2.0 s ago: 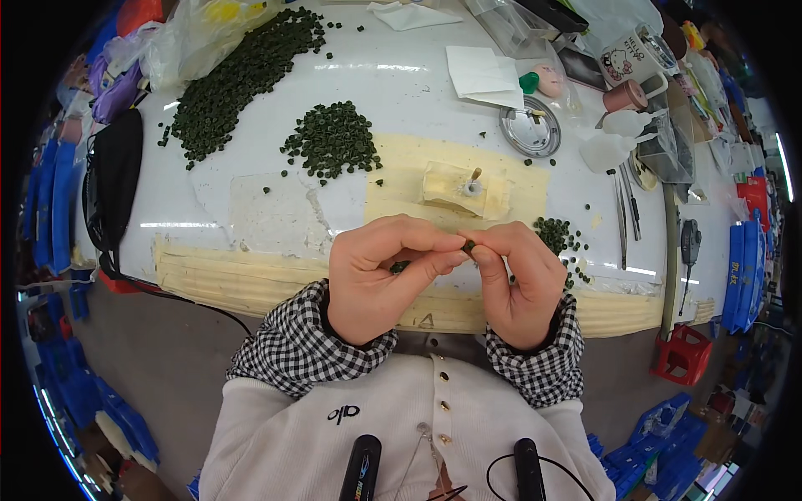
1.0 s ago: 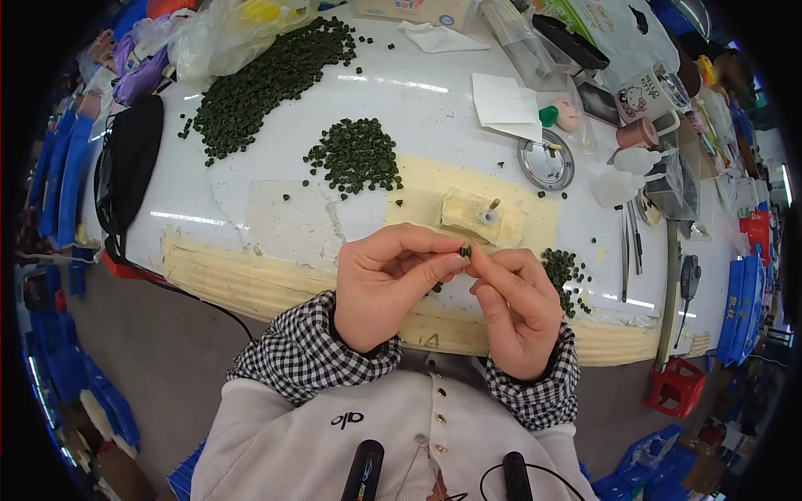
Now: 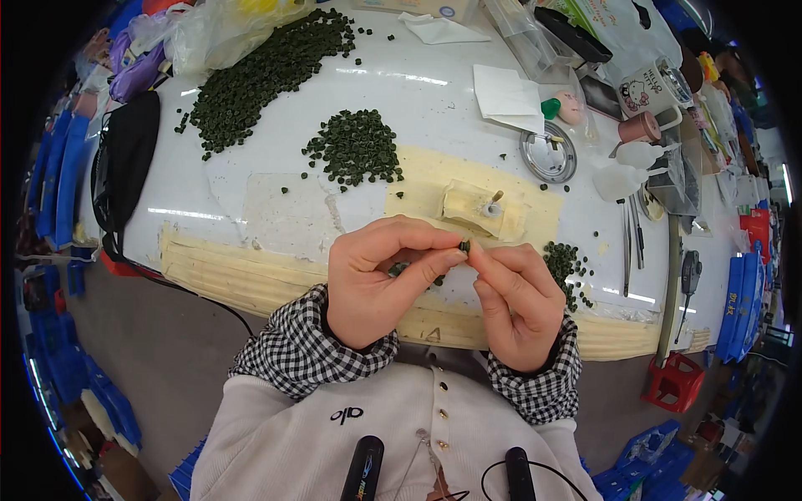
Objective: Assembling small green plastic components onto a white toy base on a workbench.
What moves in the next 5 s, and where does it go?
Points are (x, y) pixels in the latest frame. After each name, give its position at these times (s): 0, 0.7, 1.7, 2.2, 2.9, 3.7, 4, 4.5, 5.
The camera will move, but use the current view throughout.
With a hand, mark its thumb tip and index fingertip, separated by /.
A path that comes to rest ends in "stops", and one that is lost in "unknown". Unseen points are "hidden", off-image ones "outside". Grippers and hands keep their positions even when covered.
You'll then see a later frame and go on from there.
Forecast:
thin metal needle: hidden hidden (492, 204) (489, 249) (483, 246) (481, 250) (479, 251) (508, 203) (506, 220)
left hand: (449, 262)/(454, 241) (449, 261)/(458, 240) (444, 253)/(452, 235) (447, 258)/(455, 240) (447, 259)/(455, 241) (448, 258)/(457, 240) (448, 258)/(457, 240) (445, 257)/(453, 240) (438, 249)/(447, 228)
right hand: (475, 283)/(472, 244) (478, 282)/(474, 244) (505, 201)/(514, 183) (504, 232)/(511, 228) (489, 234)/(499, 230) (490, 246)/(506, 237) (484, 249)/(501, 243) (519, 190)/(535, 193) (512, 228)/(517, 202)

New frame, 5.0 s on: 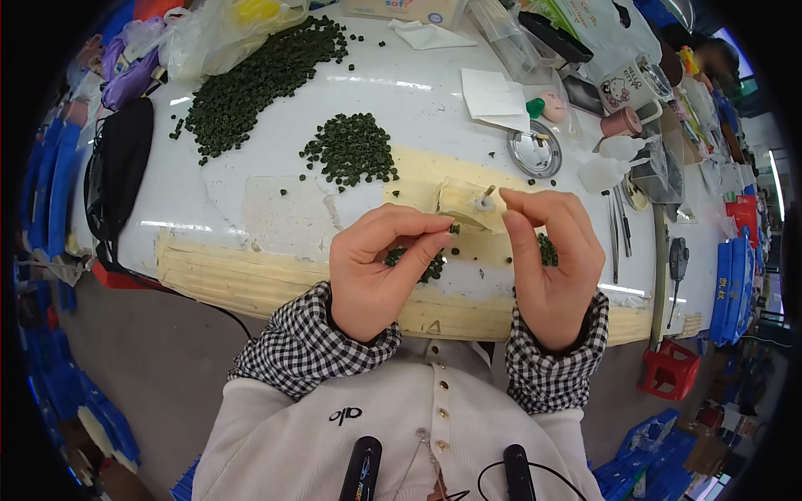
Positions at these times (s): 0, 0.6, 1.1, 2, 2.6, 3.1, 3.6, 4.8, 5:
left hand: (438, 243)/(445, 222) (438, 245)/(449, 228) (443, 246)/(448, 227) (438, 245)/(452, 230) (444, 246)/(453, 228) (446, 246)/(452, 225) (447, 248)/(456, 227) (402, 257)/(414, 245) (365, 232)/(366, 207)
right hand: (507, 219)/(511, 195) (476, 270)/(466, 233) (479, 267)/(469, 231) (474, 270)/(463, 234) (478, 267)/(467, 231) (478, 269)/(468, 231) (478, 271)/(470, 232) (507, 254)/(507, 224) (506, 254)/(505, 224)

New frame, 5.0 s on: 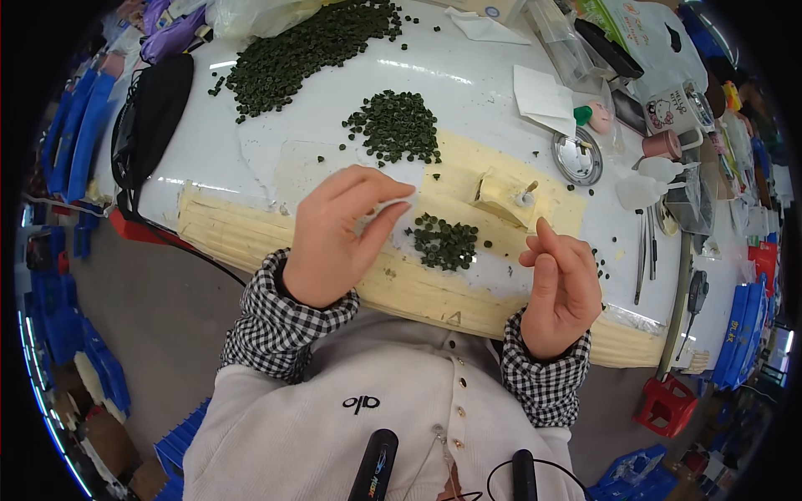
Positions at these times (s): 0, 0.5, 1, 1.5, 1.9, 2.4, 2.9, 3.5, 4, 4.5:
handful of green plastic pieces: (445, 243) (445, 243) (445, 243) (445, 243) (445, 243) (460, 259) hidden hidden hidden hidden
left hand: (399, 210)/(404, 185) (381, 172)/(374, 132) (361, 192)/(366, 179) (355, 193)/(360, 179) (432, 277)/(429, 211) (478, 281)/(480, 226) (475, 258)/(470, 244) (474, 278)/(472, 263) (467, 271)/(457, 263) (284, 42)/(270, 47)

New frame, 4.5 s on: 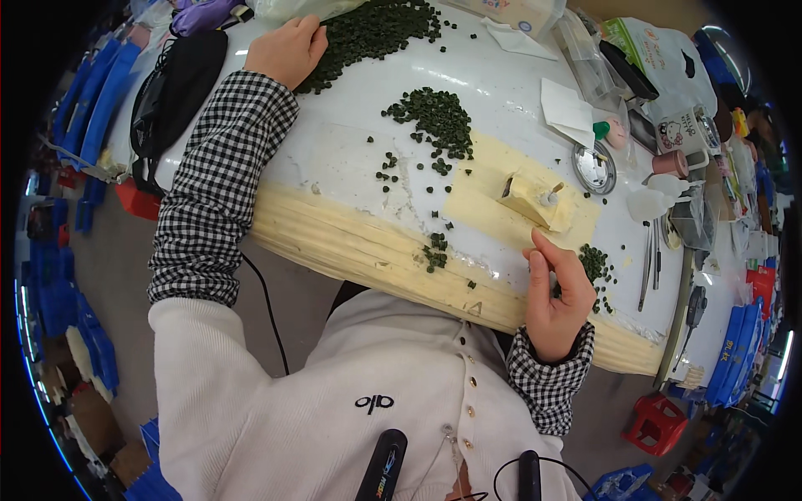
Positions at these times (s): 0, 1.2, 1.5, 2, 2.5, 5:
left hand: (325, 30)/(309, 34) (270, 20)/(291, 14) (262, 17)/(282, 27) (299, 65)/(294, 62) (286, 51)/(290, 42) (453, 247)/(432, 244)

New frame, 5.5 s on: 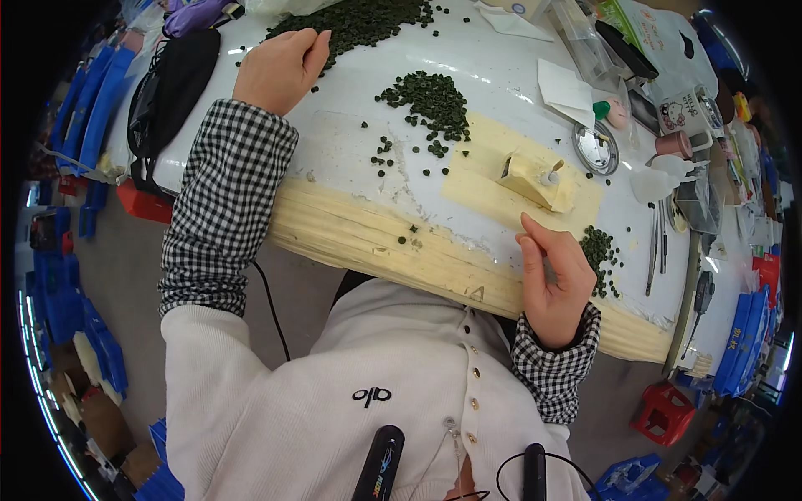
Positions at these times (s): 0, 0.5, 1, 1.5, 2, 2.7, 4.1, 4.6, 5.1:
pile of green plastic pieces: (431, 104) (431, 104) (431, 104) (431, 104) (431, 104) (431, 104) (440, 114) (441, 139) (438, 136)
left hand: (329, 44)/(306, 57) (287, 16)/(279, 45) (297, 122)/(286, 110) (264, 118)/(256, 108) (312, 136)/(314, 111) (372, 250)/(401, 229) (432, 180)/(449, 66) (450, 153)/(474, 128) (399, 150)/(400, 110)
right hand: (528, 241)/(531, 219) (529, 242)/(532, 220) (525, 244)/(527, 223) (525, 244)/(527, 222) (520, 243)/(523, 221) (509, 245)/(515, 225) (521, 246)/(524, 224) (521, 246)/(523, 224) (527, 244)/(529, 221)

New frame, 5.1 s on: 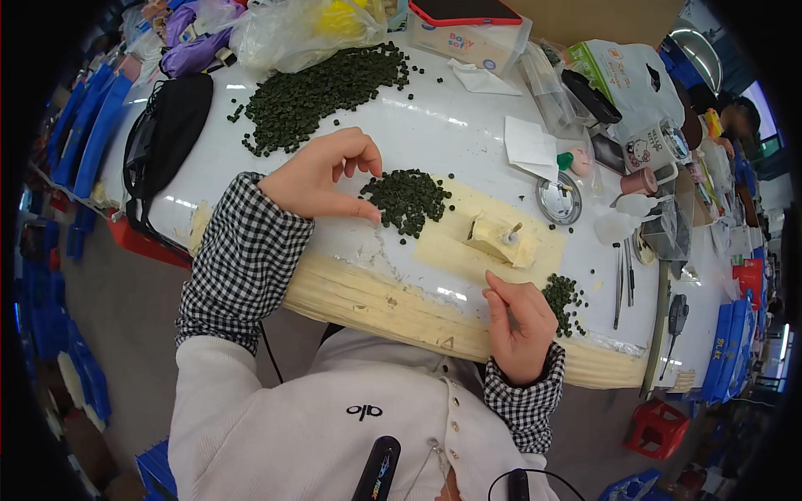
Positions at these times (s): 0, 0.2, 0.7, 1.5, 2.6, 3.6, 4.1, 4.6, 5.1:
small dark green plastic piece: hidden hidden hidden hidden (511, 289) (490, 276) (477, 274) (469, 256) (475, 262)
left hand: (375, 214)/(375, 176) (369, 224)/(378, 184) (373, 209)/(377, 193) (373, 198)/(383, 191) (416, 228)/(439, 234) (458, 264)/(468, 274) (460, 268)/(468, 274) (456, 260)/(462, 254) (458, 274)/(468, 250)
right hand: (492, 295)/(494, 275) (497, 292)/(497, 273) (496, 292)/(497, 273) (501, 298)/(504, 277) (512, 299)/(520, 292) (491, 283)/(487, 268) (473, 284)/(487, 273) (462, 291)/(472, 258) (468, 291)/(481, 256)

